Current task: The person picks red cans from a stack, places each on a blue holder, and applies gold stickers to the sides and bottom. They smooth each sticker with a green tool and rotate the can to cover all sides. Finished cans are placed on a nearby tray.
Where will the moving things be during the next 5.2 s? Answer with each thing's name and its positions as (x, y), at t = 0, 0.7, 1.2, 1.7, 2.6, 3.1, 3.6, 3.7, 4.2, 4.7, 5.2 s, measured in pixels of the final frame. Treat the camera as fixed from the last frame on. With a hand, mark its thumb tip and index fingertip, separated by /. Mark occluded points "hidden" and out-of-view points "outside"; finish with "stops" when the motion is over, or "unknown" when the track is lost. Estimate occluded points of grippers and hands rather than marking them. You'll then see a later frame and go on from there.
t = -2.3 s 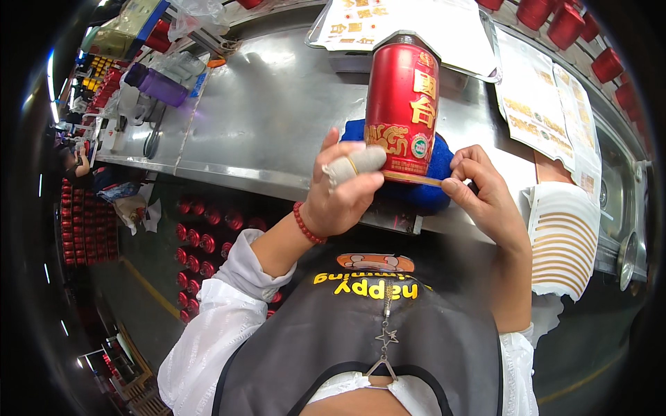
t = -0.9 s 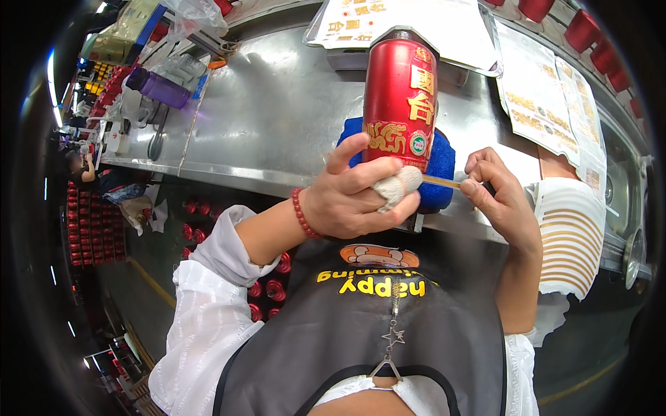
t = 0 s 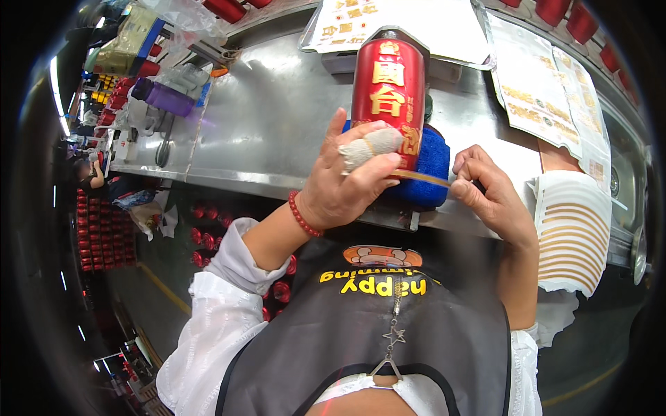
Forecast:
thin gold strip sticker: (415, 176) (425, 177) (420, 177) (404, 174) (404, 173) (397, 172) (391, 171) (391, 171) (380, 170) (390, 173) (384, 171)
left hand: (393, 177)/(398, 162) (399, 174)/(413, 162) (377, 191)/(386, 199) (368, 181)/(375, 176) (368, 188)/(375, 192) (402, 183)/(420, 178) (367, 186)/(359, 152) (377, 172)/(360, 122) (397, 167)/(367, 107) (376, 166)/(350, 115) (393, 170)/(359, 108)
right hand: (450, 186)/(464, 190) (451, 185)/(464, 186) (451, 184)/(466, 187) (442, 182)/(457, 185) (436, 176)/(451, 180) (434, 177)/(448, 179) (433, 178)/(446, 178) (432, 177)/(447, 180) (431, 179)/(447, 182) (417, 189)/(430, 183) (413, 187)/(429, 180)

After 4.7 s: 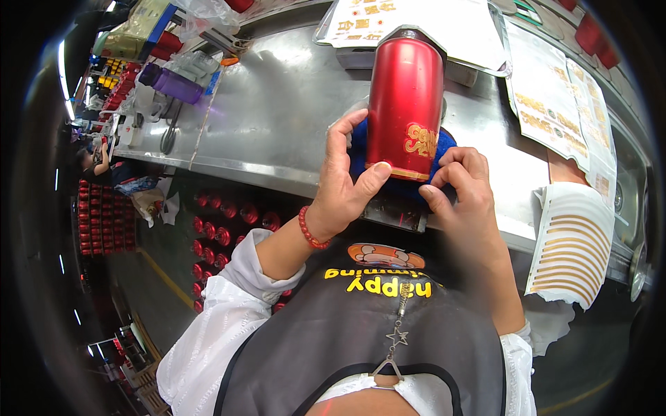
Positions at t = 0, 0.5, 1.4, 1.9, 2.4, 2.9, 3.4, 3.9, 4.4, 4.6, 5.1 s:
thin gold strip sticker: (401, 173) (395, 171) (400, 170) (398, 175) (397, 181) (395, 185) (403, 174) (409, 178) (399, 180) stops
small square gold sticker: hidden hidden hidden hidden (602, 146) (583, 98) (536, 83) (415, 112) (414, 104) (415, 110) (417, 105)
dark green scraper: (448, 108) (448, 108) (448, 108) (448, 108) (448, 108) (448, 108) (448, 108) (448, 108) (448, 108) (448, 108) (486, 125)
left hand: (387, 165)/(363, 112) (403, 169)/(373, 105) (368, 189)/(366, 157) (395, 180)/(415, 188) (397, 198)/(419, 197) (394, 185)/(358, 115) (416, 183)/(381, 98) (399, 171)/(367, 88) unknown
right hand: (426, 190)/(440, 185) (422, 187)/(439, 181) (426, 183)/(441, 182) (435, 188)/(441, 179) (602, 144)/(611, 150) (584, 95)/(584, 101) (546, 80)/(554, 77) (421, 92)/(423, 79) (425, 133)/(418, 92) (418, 121)/(415, 79) (484, 106)/(475, 78)

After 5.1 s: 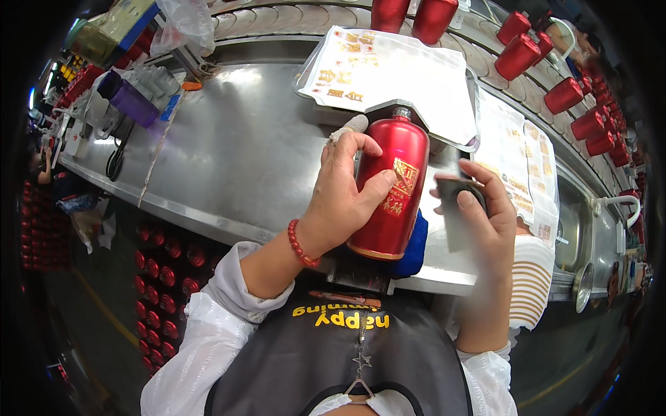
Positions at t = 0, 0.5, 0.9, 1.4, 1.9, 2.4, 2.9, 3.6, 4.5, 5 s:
small square gold sticker: (401, 186) (403, 187) (406, 187) (514, 151) (416, 162) (398, 180) stops
left hand: (389, 178)/(376, 153) (395, 173)/(386, 166) (392, 177)/(386, 164) (376, 267)/(347, 174) (380, 265)/(355, 169) (367, 162)/(367, 128) (400, 182)/(366, 126) (394, 162)/(369, 123) (396, 166)/(372, 123) (400, 176)/(369, 123)
right hand: (460, 193)/(456, 165) (453, 192)/(443, 171) (424, 178)/(431, 176) (516, 150)/(518, 148) (432, 155)/(441, 155) (412, 167)/(427, 161) (422, 148)/(427, 140) (406, 201)/(414, 164) (406, 206)/(415, 163) (405, 209)/(412, 166)

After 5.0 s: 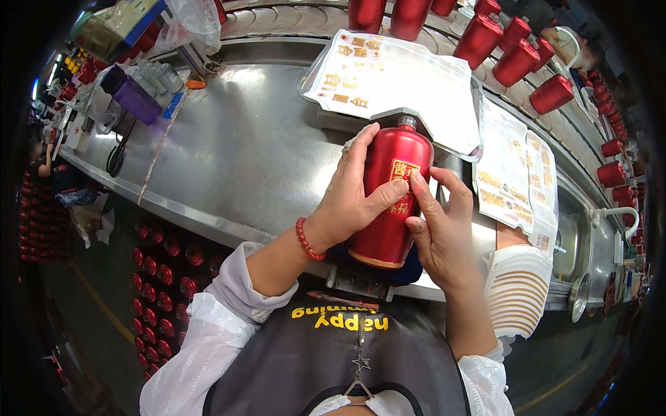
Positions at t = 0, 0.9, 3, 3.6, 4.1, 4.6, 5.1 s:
red bottle-shaped can: (391, 194) (392, 197) (255, 244) (232, 267) (252, 265) hidden hidden
thin gold strip sticker: (376, 262) (375, 262) (319, 293) hidden hidden hidden hidden
small square gold sticker: (402, 186) (405, 196) (272, 245) hidden hidden hidden hidden
dark green scraper: hidden (432, 228) (360, 206) (360, 206) (360, 206) (360, 206) hidden
red bottle-shaped can: hidden hidden hidden hidden hidden (544, 122) (393, 222)
left hand: (403, 185)/(374, 130) (400, 226)/(419, 167) (189, 206)/(207, 196) (225, 256)/(215, 254) (256, 263)/(246, 262) (252, 259)/(244, 253) (400, 168)/(410, 168)
right hand: (407, 219)/(415, 175) (422, 234)/(425, 219) unknown

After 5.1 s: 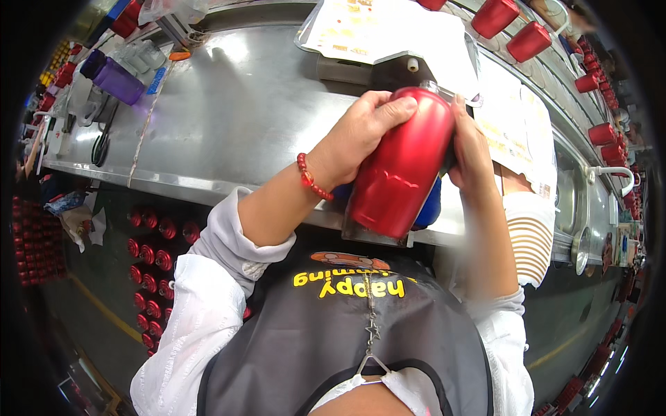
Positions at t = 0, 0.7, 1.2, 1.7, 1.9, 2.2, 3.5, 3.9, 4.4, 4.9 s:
red bottle-shaped can: (402, 163) (405, 139) (407, 139) (405, 137) (404, 136) (405, 139) (405, 132) stops
large gold character sticker: hidden hidden (351, 3) (349, 2) (349, 3) outside (495, 129) (487, 142) (483, 132) (415, 122)
left hand: (408, 104)/(414, 108) (385, 89)/(393, 85) (395, 106)/(391, 95) (395, 102)/(391, 93) (394, 101)/(392, 96) (393, 104)/(391, 94) (407, 211)/(403, 132) (391, 204)/(367, 125) (389, 205)/(361, 123) (409, 138)/(366, 84)
right hand: (457, 95)/(424, 107) (416, 11)/(404, 1) outside outside outside outside (517, 107)/(527, 108) (505, 133)/(518, 131) (496, 131)/(514, 130) (421, 88)/(434, 88)

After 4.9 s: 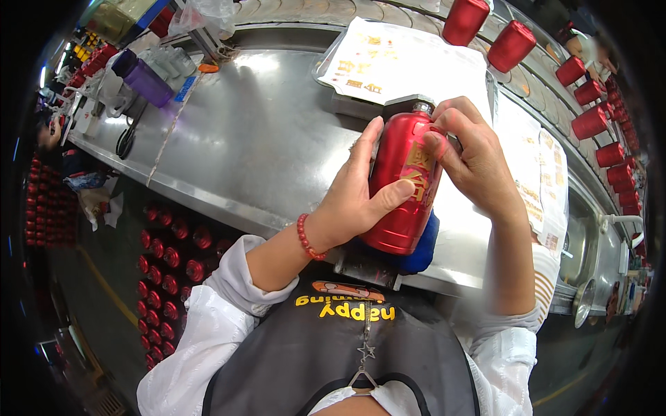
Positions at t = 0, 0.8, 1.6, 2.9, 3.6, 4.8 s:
left hand: (408, 187)/(377, 124) (404, 180)/(384, 124) (407, 182)/(383, 127) (411, 134)/(403, 116) (418, 164)/(431, 136) (371, 192)/(382, 143)
right hand: (427, 136)/(441, 135) (421, 135)/(437, 133) (421, 135)/(437, 133) (415, 183)/(450, 141) (416, 184)/(449, 141) (405, 203)/(416, 190)

